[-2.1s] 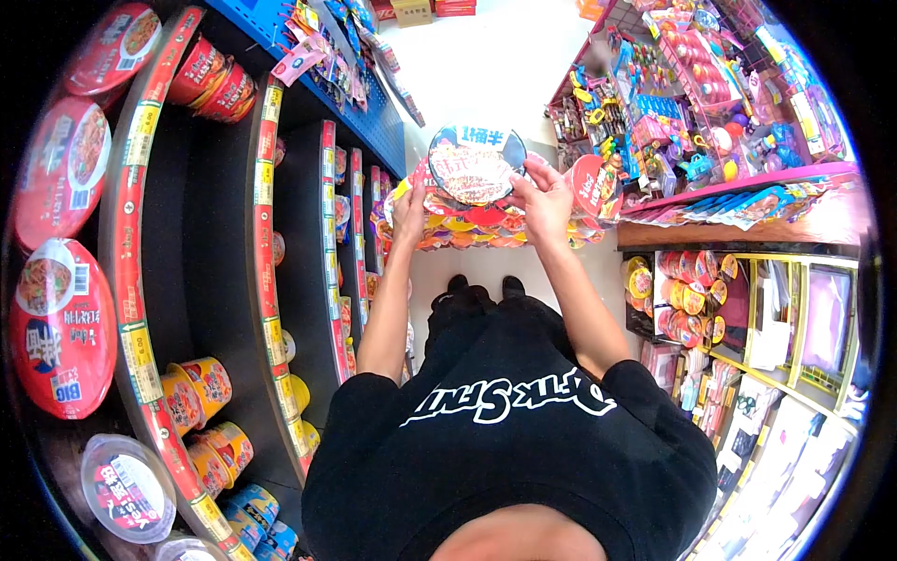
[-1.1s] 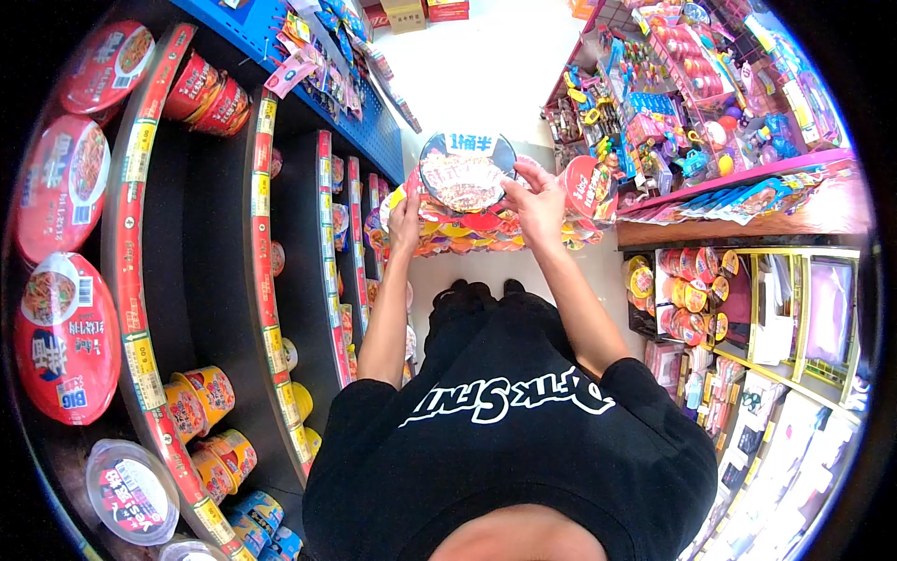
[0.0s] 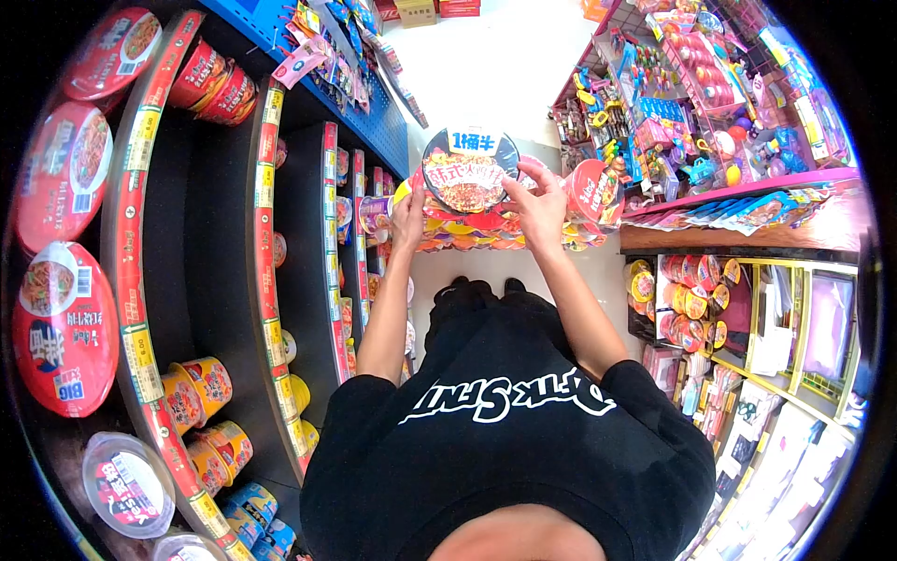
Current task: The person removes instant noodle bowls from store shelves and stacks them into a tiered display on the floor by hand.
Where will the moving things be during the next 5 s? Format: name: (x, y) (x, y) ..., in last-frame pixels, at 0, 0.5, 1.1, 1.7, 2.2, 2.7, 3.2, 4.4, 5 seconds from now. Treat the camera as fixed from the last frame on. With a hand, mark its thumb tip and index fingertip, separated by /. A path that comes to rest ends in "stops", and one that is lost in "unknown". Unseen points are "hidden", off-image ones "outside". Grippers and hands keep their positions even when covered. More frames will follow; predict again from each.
black noodle bowl with yellow label: (469, 168) (469, 170) (469, 168) (466, 168) (375, 169) (296, 245) (325, 275) (337, 326) (321, 545)
red noodle bowl: hidden hidden hidden hidden hidden hidden hidden (389, 328) (374, 489)
left hand: (418, 187)/(423, 197) (420, 188)/(420, 197) (422, 189)/(415, 194) (427, 192)/(413, 191) (430, 191)/(417, 180) (415, 198)/(399, 186) (415, 209)/(400, 197) (372, 357)/(361, 355) (383, 512)/(377, 505)
right hand: (507, 181)/(517, 166) (507, 179)/(514, 166) (504, 176)/(513, 166) (506, 173)/(504, 164) (421, 162)/(424, 147) (332, 224)/(332, 207) (366, 253)/(359, 236) (377, 296)/(367, 279) (318, 537)/(307, 524)

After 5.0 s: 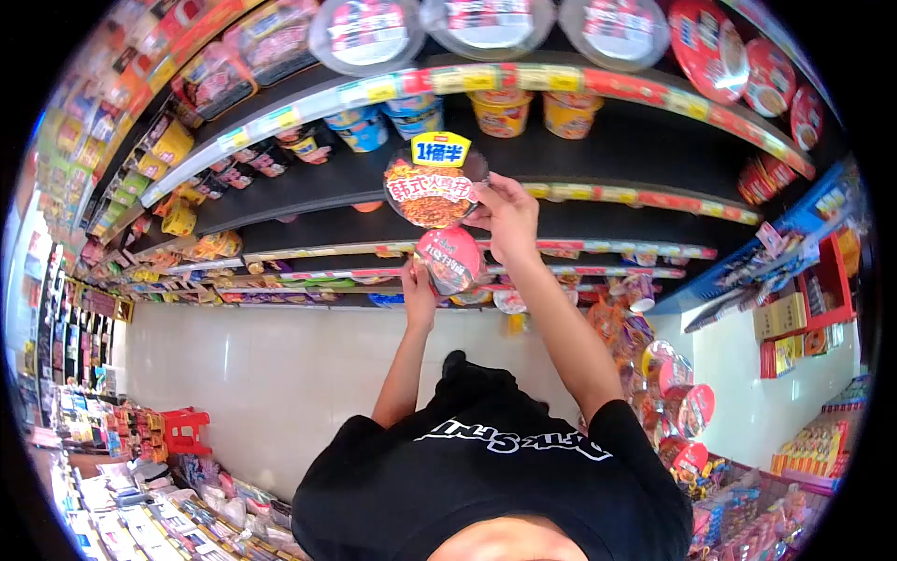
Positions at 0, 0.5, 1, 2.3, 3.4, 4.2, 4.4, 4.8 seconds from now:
black noodle bowl with yellow label: (435, 181) (317, 161) (321, 172) stops
red noodle bowl: (448, 259) (378, 259) (412, 258) (732, 185) hidden hidden (731, 175) (731, 175)
yellow and green noodle bowl: (516, 323) (516, 323) (516, 323) (516, 323) (516, 323) (551, 332) (574, 307) (553, 182)
left hand: (420, 265)/(419, 258) (354, 258)/(354, 254) (396, 250)/(396, 244) (736, 162)/(726, 151) (511, 339)/(504, 333) (553, 325)/(552, 308) (576, 301)/(574, 273) (561, 217)/(521, 140)
right hand: (478, 184)/(481, 175) (333, 158)/(342, 155) (407, 204)/(419, 197) (748, 181)/(749, 181) (529, 339)/(534, 337) (574, 337)/(572, 344) (603, 314)/(598, 322) (591, 193)/(594, 183)

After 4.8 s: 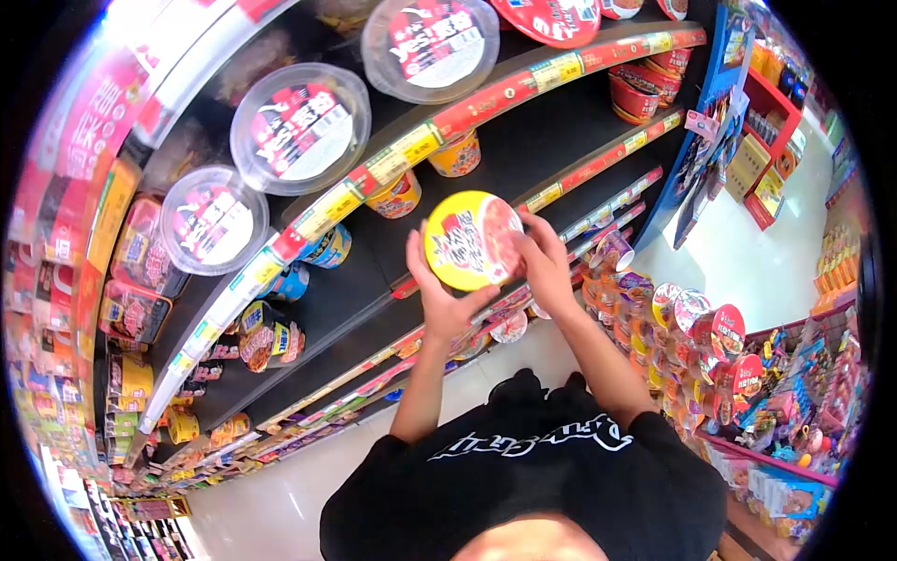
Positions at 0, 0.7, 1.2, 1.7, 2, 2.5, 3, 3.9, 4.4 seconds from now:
yellow and green noodle bowl: (474, 241) (402, 210) (398, 220) (405, 228) stops
purple noodle bowl: (614, 252) (614, 252) (614, 252) (614, 252) (614, 252) (611, 246) (613, 248) (609, 259) (605, 279)
left hand: (499, 288)/(418, 230) (400, 251)/(355, 208) (395, 254)/(360, 218) (567, 291)/(565, 291) (588, 288)/(587, 292) (579, 253)/(577, 264) (588, 250)/(592, 253) (592, 258)/(601, 262) (594, 268)/(601, 272)
right hand: (515, 234)/(513, 219) (427, 212)/(436, 209) (423, 236)/(437, 225) (577, 280)/(587, 274) (605, 277)/(619, 275) (616, 249)/(629, 242) (616, 255)/(629, 240) (609, 268)/(623, 251) (603, 290)/(631, 271)

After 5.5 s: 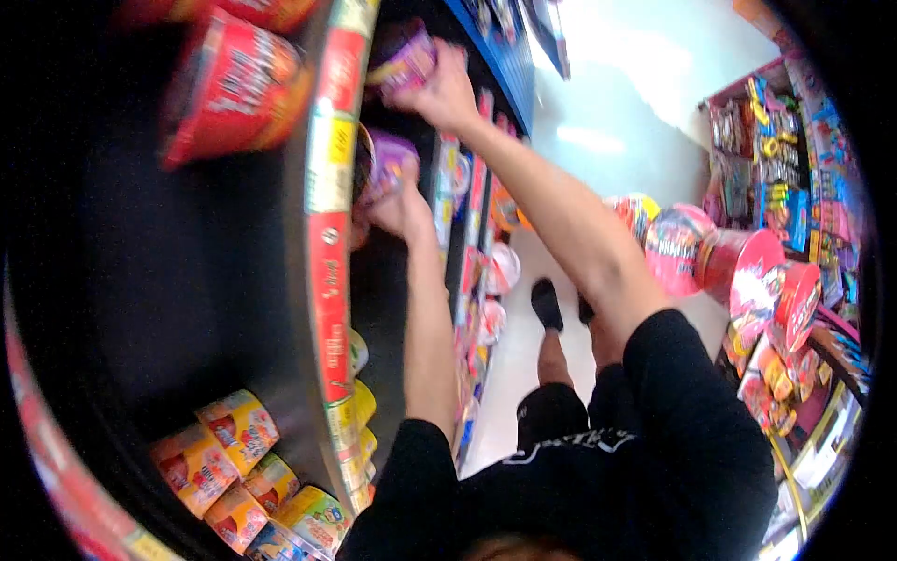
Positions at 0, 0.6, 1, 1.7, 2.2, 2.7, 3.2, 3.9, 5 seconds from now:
purple noodle bowl: (383, 165) (353, 145) (353, 145) hidden hidden hidden hidden hidden hidden
left hand: (408, 159)/(359, 182) (422, 187)/(373, 198) (545, 326)/(523, 311) (520, 240)/(517, 240) (512, 210)/(507, 203) (533, 221)/(533, 209) (536, 226)/(529, 213) (566, 249)/(549, 211) (571, 244)/(556, 215)
right hand: (391, 98)/(433, 41) (394, 113)/(427, 68) (410, 101)/(454, 51) (544, 302)/(542, 286) (541, 298)/(543, 286) (557, 300)/(557, 291) (565, 301)/(566, 292) (594, 284)/(596, 281) (622, 274)/(624, 270)

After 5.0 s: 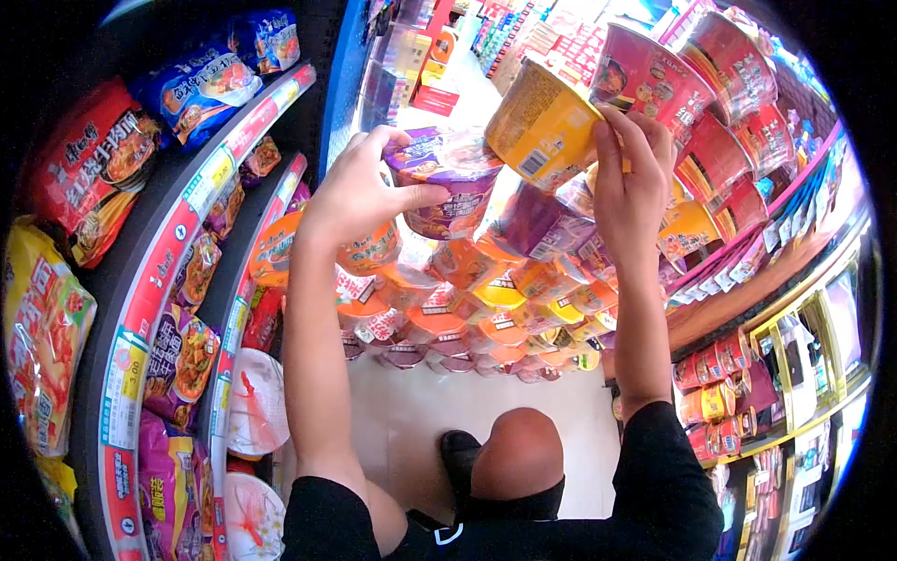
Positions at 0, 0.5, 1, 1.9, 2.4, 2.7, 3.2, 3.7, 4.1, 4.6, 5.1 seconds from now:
orange noodle bowl: (364, 243) (364, 243) (364, 243) (364, 243) (356, 222) (358, 219) (364, 221) (387, 229) stops
left hand: (437, 194)/(402, 141) (473, 186)/(425, 112) (470, 183)/(429, 115) (451, 177)/(433, 110) (349, 195)/(315, 177) (368, 200)/(328, 178) (381, 195)/(338, 172) (379, 164)/(371, 167) (378, 160)/(380, 164) stops
right hand: (604, 130)/(606, 111) (605, 129)/(605, 110) (605, 125)/(608, 111) (474, 188)/(478, 162) (470, 179)/(478, 170) (470, 180)/(478, 171) (471, 179)/(480, 168) (469, 180)/(478, 168) (465, 182)/(476, 164) (461, 186)/(471, 160) (456, 200)/(467, 171)

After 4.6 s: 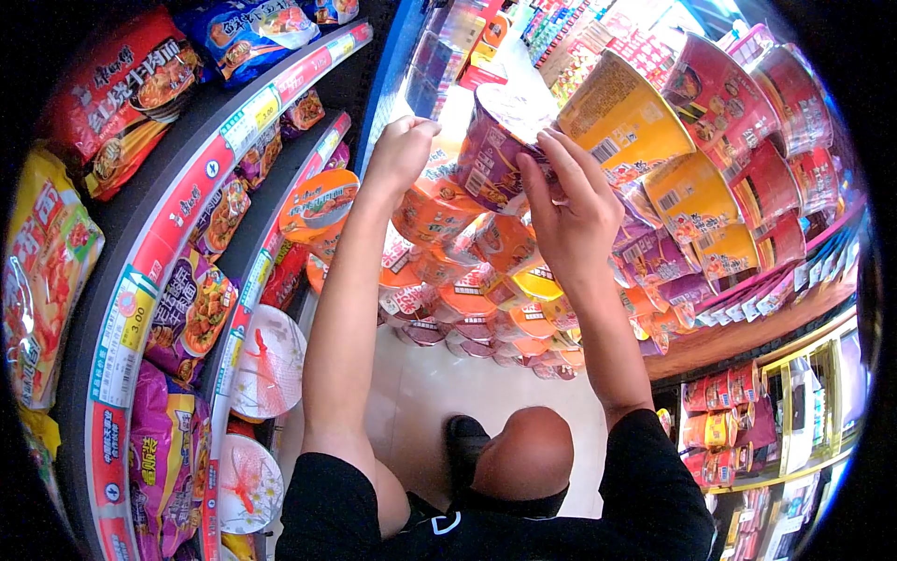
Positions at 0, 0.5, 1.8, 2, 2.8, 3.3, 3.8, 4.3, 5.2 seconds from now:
orange noodle bowl: (437, 194) (436, 190) (422, 190) (421, 191) (421, 188) (421, 185) (428, 187) (427, 186) (465, 175)
orange noodle bowl: (320, 209) (320, 209) (347, 213) (345, 211) (345, 209) (357, 210) (360, 214) (363, 213) (409, 198)
left hand: (436, 122)/(438, 131) (430, 124)/(439, 126) (374, 193)/(345, 158) (372, 194)/(342, 160) (369, 195)/(346, 160) (378, 189)/(353, 162) (363, 179)/(354, 167) (363, 166)/(368, 165) (366, 149)/(353, 146)
right hand: (529, 163)/(544, 139) (525, 177)/(543, 148) (438, 212)/(438, 194) (439, 210)/(440, 194) (445, 212)/(453, 199) (450, 208)/(452, 192) (451, 210)/(452, 193) (450, 210)/(451, 191) (476, 255)/(487, 225)

